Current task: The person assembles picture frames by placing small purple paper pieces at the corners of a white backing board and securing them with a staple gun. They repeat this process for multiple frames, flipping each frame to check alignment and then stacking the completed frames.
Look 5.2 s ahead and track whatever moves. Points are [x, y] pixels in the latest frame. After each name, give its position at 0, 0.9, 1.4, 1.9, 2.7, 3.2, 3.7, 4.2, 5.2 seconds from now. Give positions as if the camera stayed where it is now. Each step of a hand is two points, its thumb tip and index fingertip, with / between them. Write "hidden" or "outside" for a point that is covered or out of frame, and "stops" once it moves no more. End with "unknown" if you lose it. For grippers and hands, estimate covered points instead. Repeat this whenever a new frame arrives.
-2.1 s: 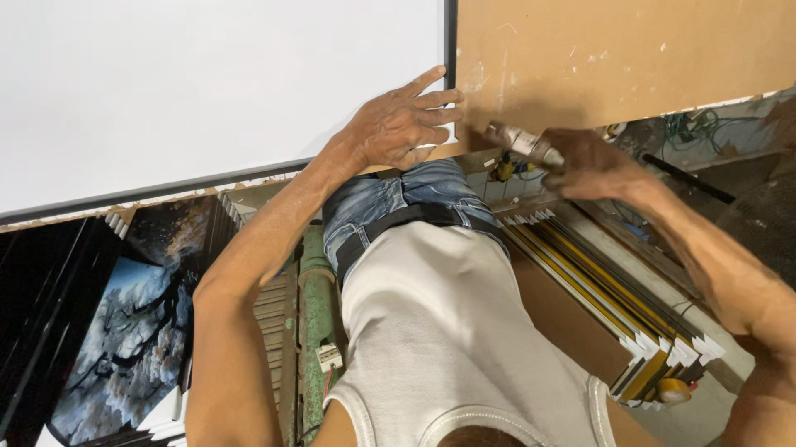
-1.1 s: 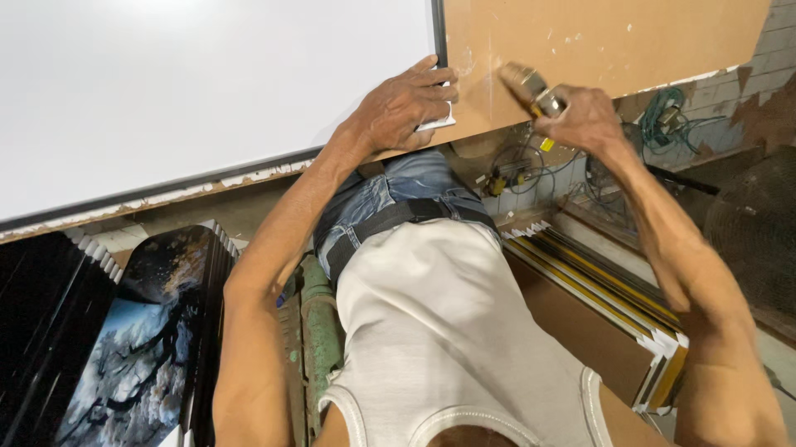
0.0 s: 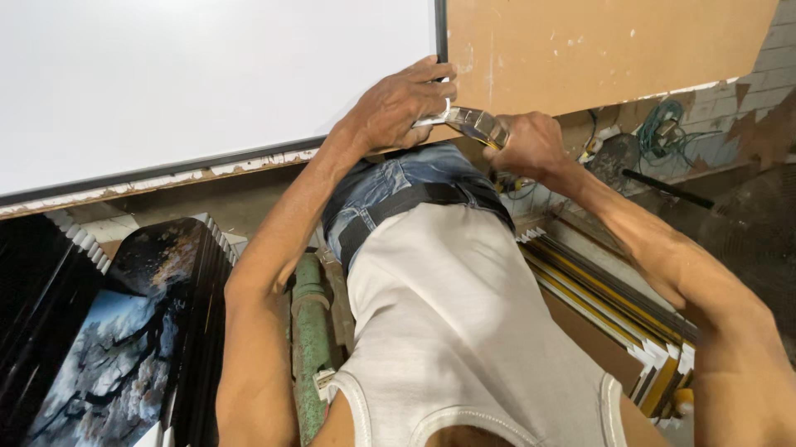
metal staple gun with yellow grip: [478, 125] [574, 38] stops
black picture frame with rose print: [205, 81] outside outside outside [28, 225] [59, 302] [129, 315] [117, 289] [117, 289]
left hand: [422, 120]/[446, 110] [191, 114]/[156, 149] [182, 149]/[203, 145] [231, 153]/[189, 144] [92, 286]/[111, 237] [79, 330]/[56, 311] [139, 356]/[125, 337] [60, 275]/[61, 263] outside
right hand: [495, 149]/[502, 131] outside outside [142, 163]/outside outside outside outside outside outside

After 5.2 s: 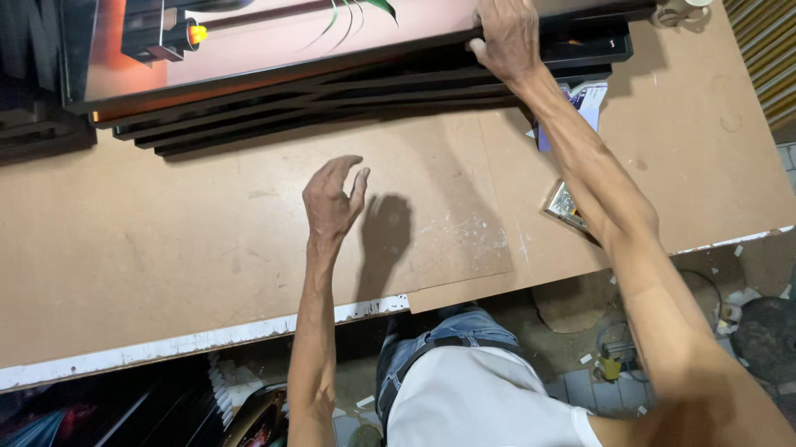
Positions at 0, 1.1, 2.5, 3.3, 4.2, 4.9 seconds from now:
black picture frame with white backing: [311, 37] [314, 211] [294, 247] [299, 256] stops
plain purple paper piece: [575, 118] [575, 118] [575, 118] [511, 206] [476, 171] [474, 181]
left hand: [360, 168]/[353, 156] [113, 243]/[88, 225] [240, 202]/[206, 192] [483, 200]/[480, 192] [454, 161]/[446, 165] [458, 176]/[455, 177]
right hand: [475, 41]/[480, 18] [400, 218]/[401, 180] [495, 176]/[507, 162] [500, 203]/[567, 157] [495, 184]/[495, 168] [488, 192]/[487, 199]

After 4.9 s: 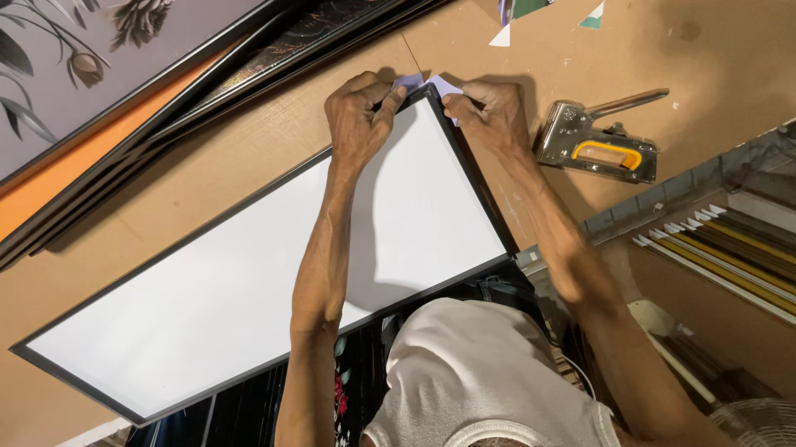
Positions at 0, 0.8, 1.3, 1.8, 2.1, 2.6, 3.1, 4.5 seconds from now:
metal staple gun with yellow grip: [597, 143] [597, 143] [597, 143] [597, 143] [597, 143] [604, 120] [619, 126] [533, 24]
plain purple paper piece: [427, 84] [428, 93] [432, 93] [439, 88] [439, 88] [438, 87] [440, 78] [438, 69]
left hand: [401, 91]/[397, 92] [429, 103]/[424, 82] [434, 136]/[431, 89] [486, 116]/[441, 88] [478, 112]/[442, 87] [477, 102]/[448, 87] [480, 91]/[453, 76] [483, 80]/[466, 67]
right hand: [450, 99]/[452, 109] [451, 112]/[451, 97] [457, 101]/[467, 104] [470, 97]/[471, 81] [468, 99]/[469, 81] [632, 141]/[649, 73] [644, 148]/[644, 100] [582, 4]/outside

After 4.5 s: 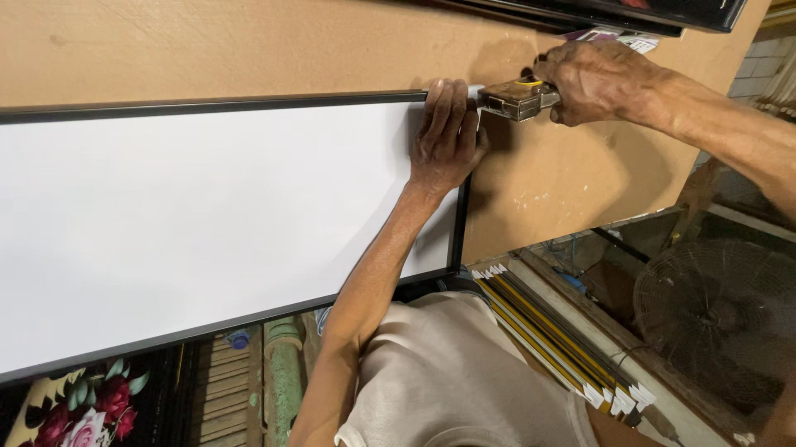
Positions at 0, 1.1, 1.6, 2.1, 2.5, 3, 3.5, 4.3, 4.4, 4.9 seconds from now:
metal staple gun with yellow grip: [519, 98] [536, 161] [551, 169] stops
black picture frame with white backing: [187, 230] [187, 230] [187, 230] [126, 230] [78, 206] [312, 217] stops
plain purple paper piece: [473, 96] [488, 105] [485, 112] [485, 112] [485, 112] [485, 112] hidden hidden hidden hidden
printed purple, green and white paper piece: hidden hidden hidden hidden [566, 51] [471, 237] [455, 228] [418, 213] stops
left hand: [474, 121]/[469, 103] [416, 109]/[449, 82] [335, 159]/[350, 128] [352, 262]/[350, 261] [339, 244]/[344, 235] [440, 254]/[435, 239] [460, 281]/[450, 260] [407, 245]/[407, 231] [407, 244]/[408, 231] [403, 238]/[406, 227]
right hand: [558, 105]/[550, 76] [538, 174]/[546, 138] [509, 174]/[525, 131] [541, 51]/[564, 47] [555, 44]/[562, 51] [487, 250]/[478, 185] [474, 205]/[466, 207] [441, 191]/[435, 181] stops

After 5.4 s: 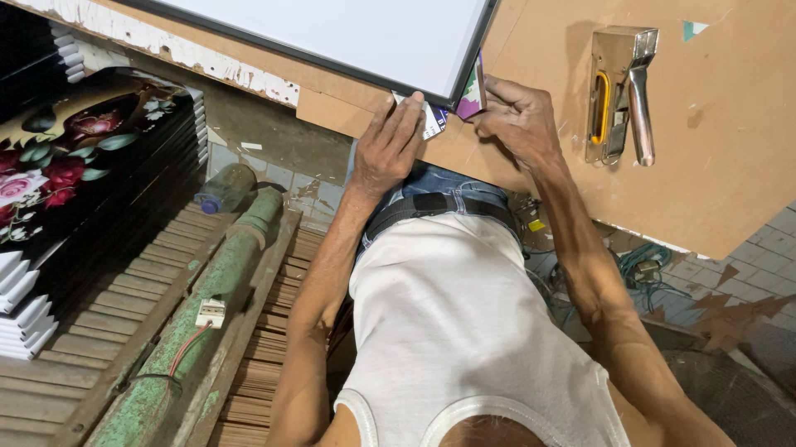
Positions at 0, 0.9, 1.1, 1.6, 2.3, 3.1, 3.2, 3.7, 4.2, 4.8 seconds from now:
metal staple gun with yellow grip: [622, 96] [622, 96] [622, 96] [622, 96] [595, 124] [493, 169] [493, 167] [555, 131] [619, 115] [619, 115]
black picture frame with white backing: [323, 25] [323, 25] [323, 25] [323, 25] [323, 25] [323, 25] [323, 25] [323, 25] outside outside
printed purple, green and white paper piece: [448, 109] [454, 96] [452, 93] [442, 110] [451, 115] [454, 123] [454, 122] [460, 110] [458, 94] [432, 170]
left hand: [420, 129]/[420, 114] [441, 95]/[436, 94] [441, 99]/[438, 92] [432, 124]/[462, 115] [432, 130]/[455, 115] [450, 130]/[462, 125] [450, 129]/[466, 124] [445, 127]/[486, 94] [414, 89]/[411, 77] outside
right hand: [483, 118]/[474, 78] [459, 108]/[463, 97] [452, 112]/[462, 103] [455, 117]/[471, 111] [563, 184]/[589, 157] [486, 206]/[506, 185] [484, 198]/[501, 176] [538, 174]/[559, 166] [512, 18]/outside [490, 126]/[513, 69]

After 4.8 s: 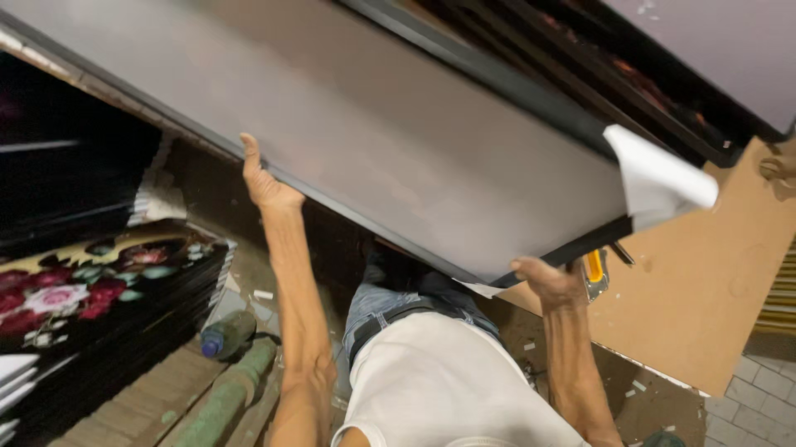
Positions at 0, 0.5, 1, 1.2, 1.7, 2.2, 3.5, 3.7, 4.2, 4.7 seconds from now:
black picture frame with white backing: [348, 130] [341, 182] [345, 172] [319, 133] [319, 126] [311, 126] [309, 119] stops
printed purple, green and white paper piece: hidden hidden hidden hidden hidden hidden [644, 204] [642, 201] [565, 177] [541, 180]
pile of printed paper pieces: [652, 182] [652, 182] [652, 182] [652, 182] [652, 182] hidden [616, 200] [649, 180] [647, 192] [647, 192]
right hand: [517, 265]/[530, 230] [527, 130]/[529, 65] [521, 212]/[553, 187] [458, 208]/[467, 194] [416, 276]/[406, 286] [457, 280]/[475, 260] [624, 192]/[714, 218] [590, 195]/[686, 225] [563, 197]/[598, 188] [541, 202]/[552, 190]

